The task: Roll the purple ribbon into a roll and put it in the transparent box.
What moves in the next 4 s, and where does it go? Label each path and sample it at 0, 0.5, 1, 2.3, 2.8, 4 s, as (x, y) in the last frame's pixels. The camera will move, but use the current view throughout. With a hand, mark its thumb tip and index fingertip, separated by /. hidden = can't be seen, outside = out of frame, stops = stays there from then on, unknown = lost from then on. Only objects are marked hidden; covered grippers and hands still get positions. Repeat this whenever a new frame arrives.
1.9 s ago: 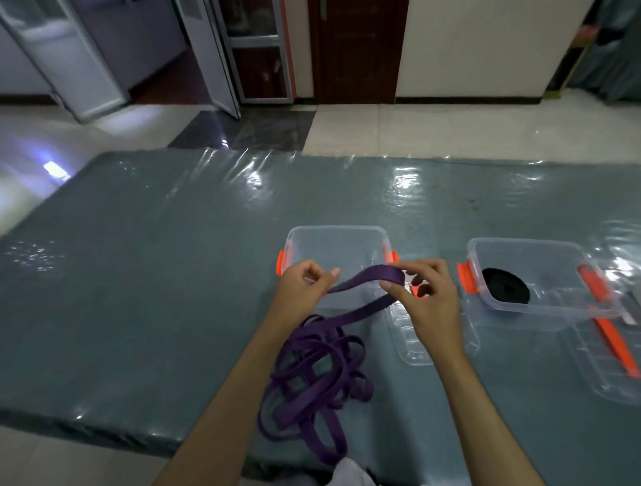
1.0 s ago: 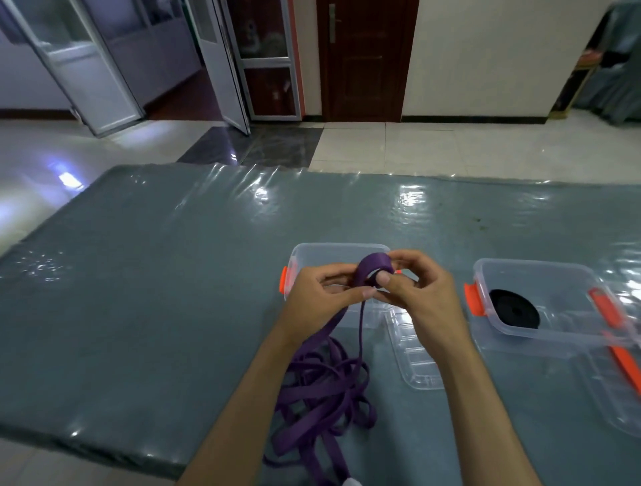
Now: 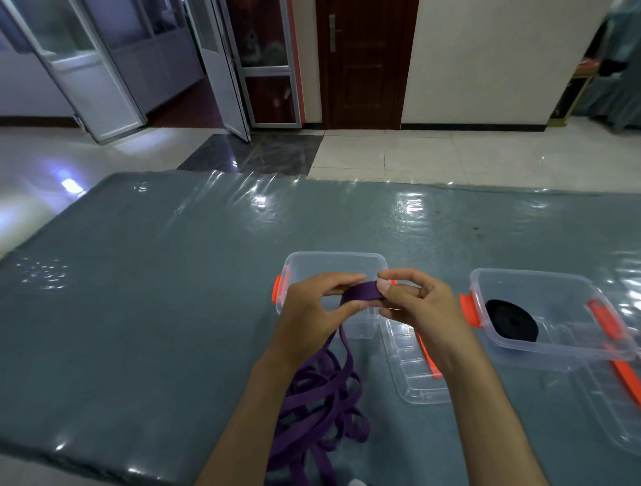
purple ribbon: (363, 292) (368, 273) (374, 269) (378, 281) (361, 289) (353, 280)
left hand: (363, 300)/(360, 274) (370, 286)/(366, 257) (371, 277)/(374, 250) (368, 283)/(373, 256) (345, 286)/(342, 267) (352, 285)/(342, 257)
right hand: (378, 284)/(377, 276) (377, 277)/(364, 272) (382, 270)/(382, 250) (382, 279)/(396, 271) (365, 293)/(377, 276) (363, 282)/(381, 277)

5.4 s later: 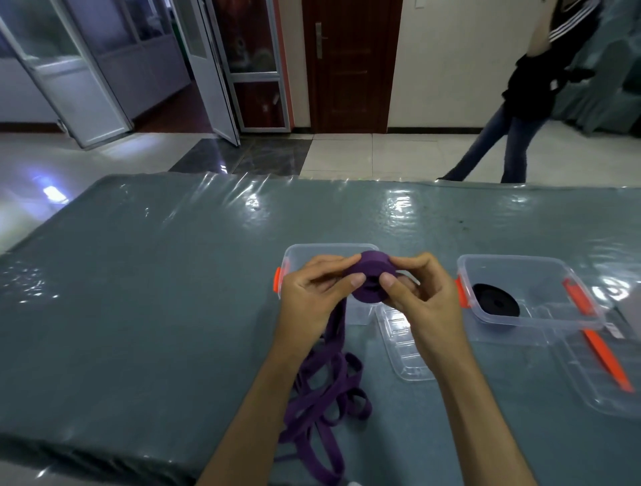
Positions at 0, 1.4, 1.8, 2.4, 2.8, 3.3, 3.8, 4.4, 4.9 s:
left hand: (360, 277)/(355, 257) (358, 265)/(351, 249) (365, 264)/(362, 248) (363, 275)/(354, 260) (365, 271)/(360, 253) (367, 275)/(363, 253) (365, 272)/(358, 253) (360, 275)/(354, 258) (364, 266)/(362, 247)
right hand: (382, 276)/(389, 267) (378, 262)/(390, 247) (388, 264)/(397, 235) (388, 271)/(389, 257) (394, 257)/(393, 237) (393, 260)/(406, 256) (377, 271)/(396, 262) (372, 265)/(377, 248) (387, 255)/(396, 252)

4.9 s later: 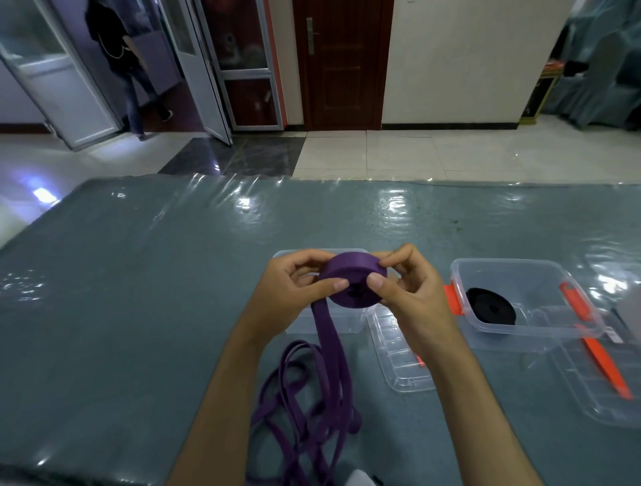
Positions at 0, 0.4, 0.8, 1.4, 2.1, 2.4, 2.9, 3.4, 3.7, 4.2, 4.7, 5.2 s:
purple ribbon: (354, 279) (351, 286) (349, 285) (358, 272) (364, 273) (363, 276) (360, 281) (359, 285) (363, 291) (362, 285) (362, 291) (355, 306)
left hand: (345, 283)/(344, 262) (350, 273)/(338, 253) (341, 271)/(337, 257) (339, 265)/(339, 239) (337, 277)/(338, 251) (335, 271)/(331, 255) (331, 275)/(332, 254) (331, 280)/(333, 253) (336, 281)/(336, 262) (333, 284)/(337, 257) (332, 284)/(339, 263) (332, 294)/(332, 269)
right hand: (369, 272)/(380, 267) (360, 283)/(372, 269) (357, 285)/(375, 270) (359, 279)/(383, 256) (371, 267)/(383, 243) (375, 279)/(389, 250) (373, 286)/(382, 249) (365, 294)/(379, 261) (366, 298)/(375, 256) (363, 291)/(383, 255) (377, 286)/(384, 269) (372, 298)/(381, 285)

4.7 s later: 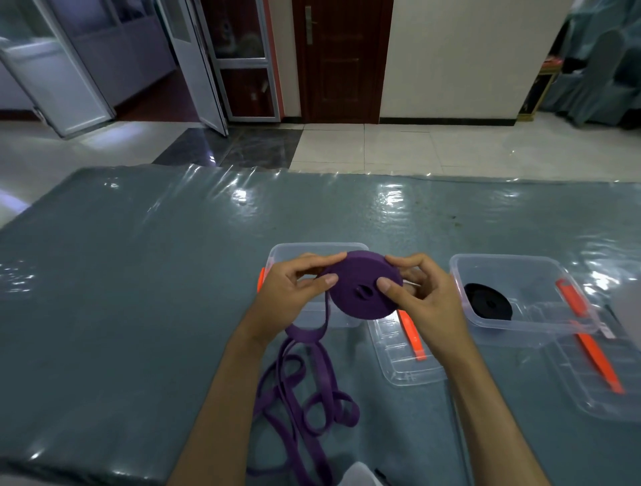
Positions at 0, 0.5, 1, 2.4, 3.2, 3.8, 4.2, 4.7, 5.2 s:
purple ribbon: (365, 286) (357, 301) (360, 339) (352, 299) (344, 300) (324, 274) (322, 291) stops
left hand: (333, 278)/(341, 257) (333, 288)/(334, 263) (344, 310)/(341, 298) (322, 289)/(315, 285) (320, 290)/(317, 280) (306, 270)/(301, 261) (307, 290)/(305, 284) stops
right hand: (379, 281)/(387, 264) (375, 293)/(384, 279) (371, 323)/(372, 291) (361, 288)/(373, 268) (366, 280)/(371, 267) (339, 270)/(340, 264) (328, 289)/(331, 290) (325, 292)/(328, 297) (346, 285)/(341, 277)

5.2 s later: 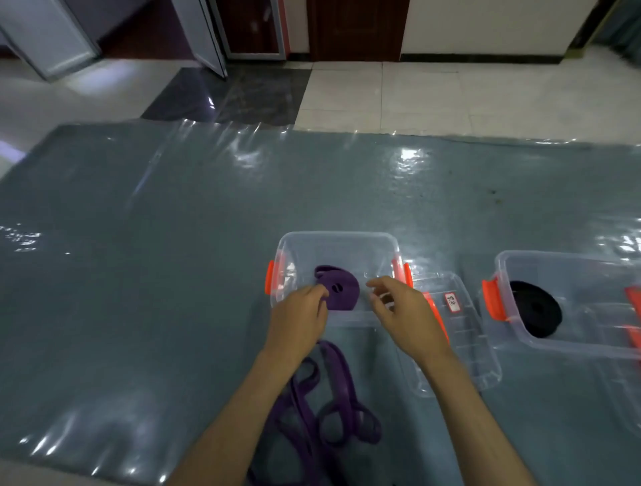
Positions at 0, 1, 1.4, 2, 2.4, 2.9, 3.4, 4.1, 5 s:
purple ribbon: (322, 411) (314, 411) (326, 363) (285, 357) (303, 394) (333, 309) (312, 226) (308, 278) (306, 260)
left hand: (320, 300)/(325, 294) (308, 427)/(297, 439) (282, 394)/(281, 395) (213, 370)/(211, 363) (269, 408)/(281, 348) (316, 355)/(318, 319) (276, 277)/(277, 258) (284, 305)/(284, 277) (255, 286)/(255, 256)
right hand: (373, 298)/(367, 287) (369, 442)/(374, 444) (394, 424)/(402, 413) (364, 382)/(369, 363) (347, 360)/(368, 338) (322, 325)/(342, 292) (279, 247)/(285, 225) (288, 286)/(297, 276) (286, 277)/(271, 280)

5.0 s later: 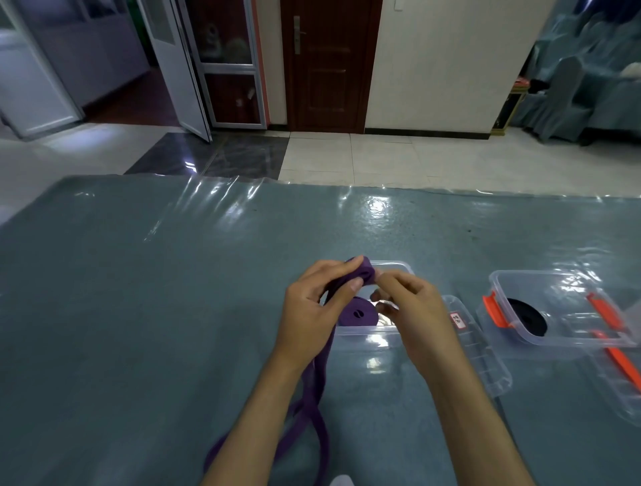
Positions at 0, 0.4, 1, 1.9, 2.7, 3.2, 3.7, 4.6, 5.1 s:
left hand: (355, 277)/(358, 253) (354, 274)/(364, 249) (341, 267)/(342, 254) (356, 276)/(347, 259) (350, 280)/(343, 258) (353, 288)/(345, 267) (358, 268)/(351, 249) (357, 294)/(353, 267) (350, 284)/(347, 260)
right hand: (372, 273)/(363, 274) (372, 276)/(377, 261) (356, 286)/(365, 270) (369, 272)/(371, 261) (363, 277)/(370, 261) (362, 280)/(369, 260) (371, 272)/(378, 257) (365, 284)/(375, 254) (365, 276)/(375, 250)

